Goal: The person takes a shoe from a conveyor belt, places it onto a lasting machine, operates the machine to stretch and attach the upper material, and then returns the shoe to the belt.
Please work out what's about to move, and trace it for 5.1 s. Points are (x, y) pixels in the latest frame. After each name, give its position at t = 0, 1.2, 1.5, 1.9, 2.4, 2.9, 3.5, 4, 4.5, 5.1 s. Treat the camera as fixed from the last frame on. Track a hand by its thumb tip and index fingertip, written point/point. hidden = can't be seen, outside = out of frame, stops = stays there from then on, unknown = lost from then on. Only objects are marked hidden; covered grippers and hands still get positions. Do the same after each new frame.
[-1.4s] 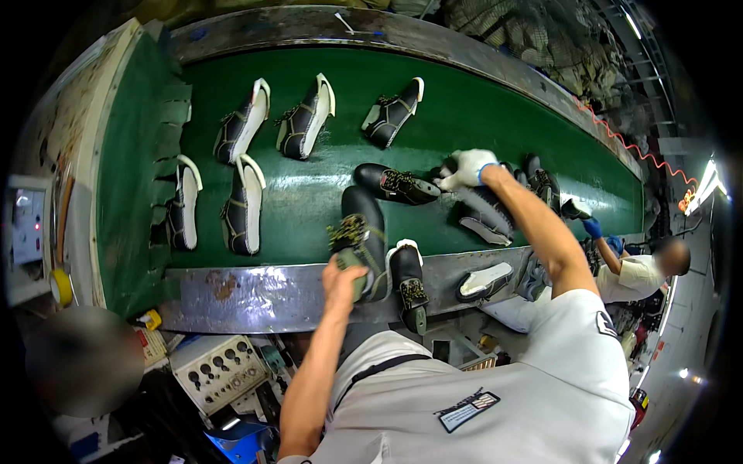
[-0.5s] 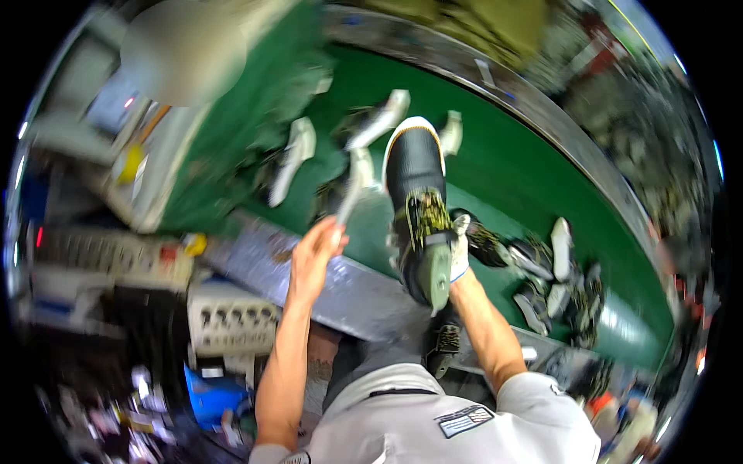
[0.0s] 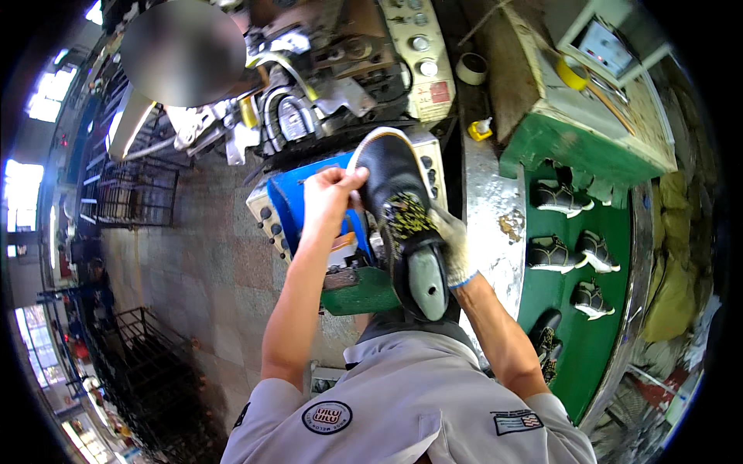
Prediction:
black shoe with yellow laces: (402, 220) (298, 156) (299, 159) (304, 158) (303, 163) (303, 163) (275, 167) (256, 154) hidden hidden
black shoe with yellow laces: hidden hidden hidden hidden (338, 247) (272, 297) (540, 339) (570, 402) (570, 402) hidden
black shoe with yellow laces: (491, 384) (491, 384) (491, 384) (491, 384) (491, 384) (491, 384) (491, 384) (487, 378) (557, 336) (413, 241)
left hand: (364, 173)/(361, 181) (278, 162)/(309, 162) (282, 166)/(309, 166) (289, 172)/(310, 182) (353, 255)/(342, 257) (251, 323)/(263, 301) (289, 180)/(278, 182) (260, 163)/(252, 168) (296, 189)/(288, 176) (371, 187)/(374, 175)
right hand: (429, 211)/(416, 201) (324, 144)/(322, 149) (324, 145)/(317, 156) (332, 142)/(327, 154) (432, 210)/(439, 201) (326, 260)/(324, 227) (575, 306)/(566, 304) (476, 372)/(467, 379) (531, 348)/(535, 334) (427, 233)/(412, 224)

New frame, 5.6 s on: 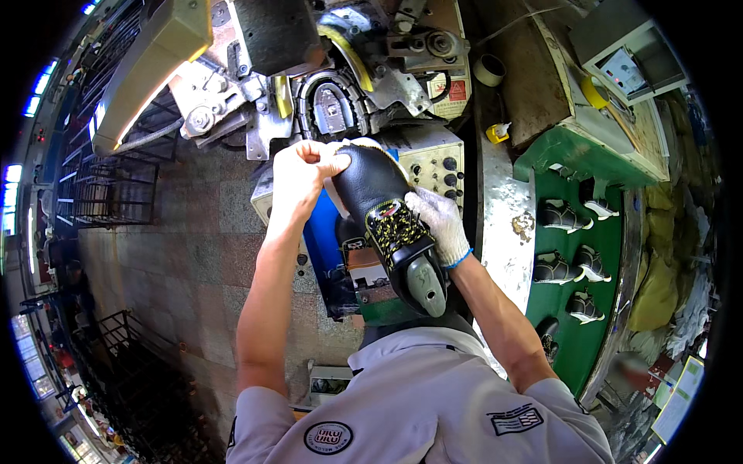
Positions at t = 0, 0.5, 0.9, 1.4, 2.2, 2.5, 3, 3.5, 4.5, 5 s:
black shoe with yellow laces: (390, 225) (343, 159) (338, 156) (330, 154) (330, 154) (331, 152) (331, 151) (328, 155) (328, 152) (328, 169)
left hand: (344, 159)/(334, 159) (302, 138)/(297, 129) (310, 155)/(338, 154) (305, 149)/(336, 145) (304, 157)/(337, 151) (306, 153)/(342, 151) (311, 162)/(347, 156) (306, 158)/(345, 164) (308, 158)/(346, 157) (361, 255)/(338, 241)
right hand: (409, 199)/(402, 196) (372, 132)/(364, 135) (366, 134)/(365, 137) (361, 126)/(358, 134) (359, 133)/(356, 140) (362, 128)/(359, 139) (368, 133)/(357, 146) (368, 130)/(355, 145) (368, 129)/(356, 147) (450, 175)/(442, 170)

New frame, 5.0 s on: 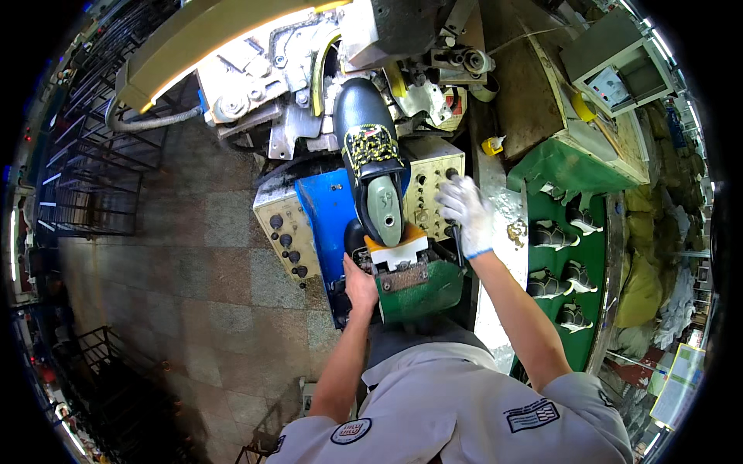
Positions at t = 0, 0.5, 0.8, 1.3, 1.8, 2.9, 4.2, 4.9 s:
black shoe with yellow laces: (356, 246) (329, 293) (402, 292) (514, 314) (544, 343) (558, 398) hidden hidden
black shoe with yellow laces: (548, 284) (548, 284) (548, 284) (548, 284) (548, 284) (548, 284) (469, 229) (365, 168)
left hand: (368, 265)/(344, 253) (341, 312)/(331, 296) (397, 296)/(403, 280) (565, 283)/(559, 274) (583, 330)/(579, 326) (537, 326)/(529, 325) (466, 186)/(453, 186) (342, 162)/(362, 161)
right hand: (466, 183)/(455, 179) (486, 248)/(477, 229) (473, 253)/(435, 236) (571, 306)/(567, 280) (586, 341)/(585, 331) (510, 427)/(510, 428) (507, 220)/(484, 214) (396, 142)/(383, 149)

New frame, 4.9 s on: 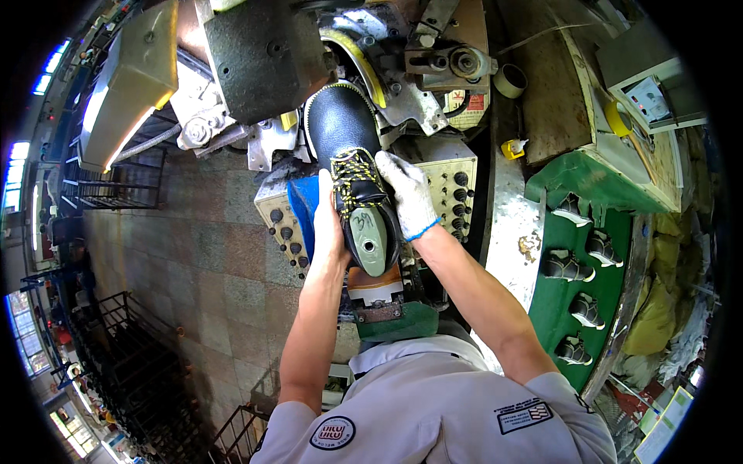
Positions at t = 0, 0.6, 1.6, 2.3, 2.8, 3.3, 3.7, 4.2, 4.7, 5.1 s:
black shoe with yellow laces: hidden hidden (360, 247) (355, 249) (393, 307) (534, 386) (542, 388) (542, 388) hidden hidden
black shoe with yellow laces: (572, 350) (572, 350) (572, 350) (572, 350) (572, 350) (572, 350) (567, 367) (575, 326) (423, 239) (355, 180)
left hand: (325, 171)/(351, 167) (320, 165)/(351, 165) (373, 264)/(344, 256) (377, 271)/(346, 266) (398, 367)/(360, 340) (392, 190)/(371, 168) (401, 189)/(385, 169) (523, 247)/(516, 227) (400, 225)/(381, 197) (319, 171)/(323, 146)
right hand: (384, 152)/(372, 157) (381, 153)/(365, 160) (497, 241)/(490, 229) (464, 265)/(469, 239) (431, 334)/(430, 271) (553, 357)/(549, 366) (566, 357)/(557, 367) (579, 340)/(580, 323) (454, 231)/(435, 221) (382, 162)/(372, 154)

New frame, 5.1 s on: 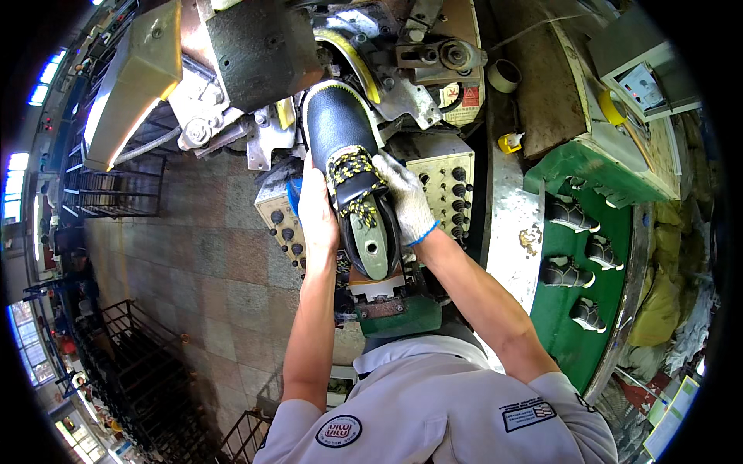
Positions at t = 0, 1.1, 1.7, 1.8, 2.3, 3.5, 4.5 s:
black shoe with yellow laces: hidden hidden hidden hidden (344, 250) (559, 360) hidden
black shoe with yellow laces: (352, 176) (353, 170) (355, 168) (357, 169) (372, 167) (310, 188) hidden
black shoe with yellow laces: (567, 273) (567, 273) (567, 273) (567, 273) (567, 273) (567, 273) (389, 228)
left hand: (316, 169)/(319, 145) (315, 171)/(353, 168) (320, 173)/(357, 172) (325, 185)/(350, 187) (359, 270)/(331, 264) (334, 199)/(310, 190) (350, 202)/(346, 185)
right hand: (377, 157)/(367, 151) (378, 150)/(363, 163) (383, 156)/(371, 162) (391, 159)/(382, 162) (482, 246)/(476, 230) (560, 300)/(565, 311) (430, 227)/(410, 214)

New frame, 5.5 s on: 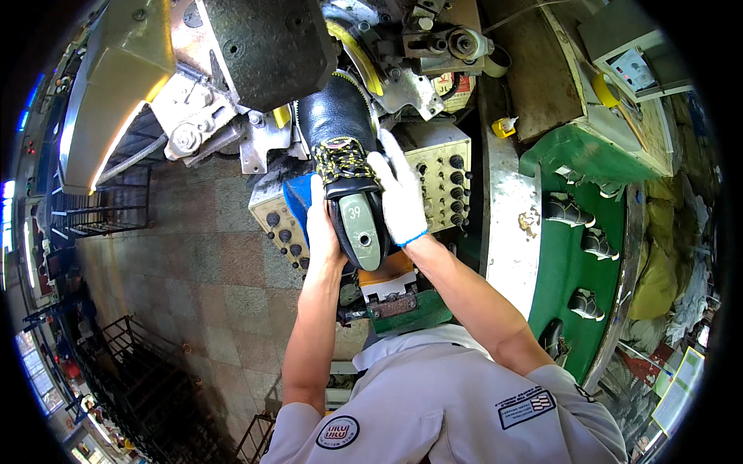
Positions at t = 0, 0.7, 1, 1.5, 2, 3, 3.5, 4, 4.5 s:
black shoe with yellow laces: hidden hidden hidden hidden (331, 300) (552, 363) (568, 367) hidden hidden
black shoe with yellow laces: (346, 168) (346, 173) (347, 173) (350, 197) (350, 197) hidden hidden hidden hidden
black shoe with yellow laces: (585, 305) (585, 305) (585, 305) (585, 305) (585, 305) (585, 305) (586, 317) (553, 260) (406, 224)
left hand: (311, 181)/(344, 173) (311, 179)/(348, 172) (315, 178)/(351, 171) (369, 289)/(345, 260) (326, 326)/(321, 304) (316, 175)/(309, 173) (306, 194)/(294, 194) (487, 216)/(477, 190) (340, 181)/(343, 176)
right hand: (371, 154)/(384, 134) (375, 158)/(363, 170) (373, 156)/(363, 166) (480, 212)/(474, 203) (491, 253)/(482, 228) (575, 337)/(567, 343) (584, 307)/(578, 313) (562, 254)/(546, 246) (440, 200)/(412, 193)

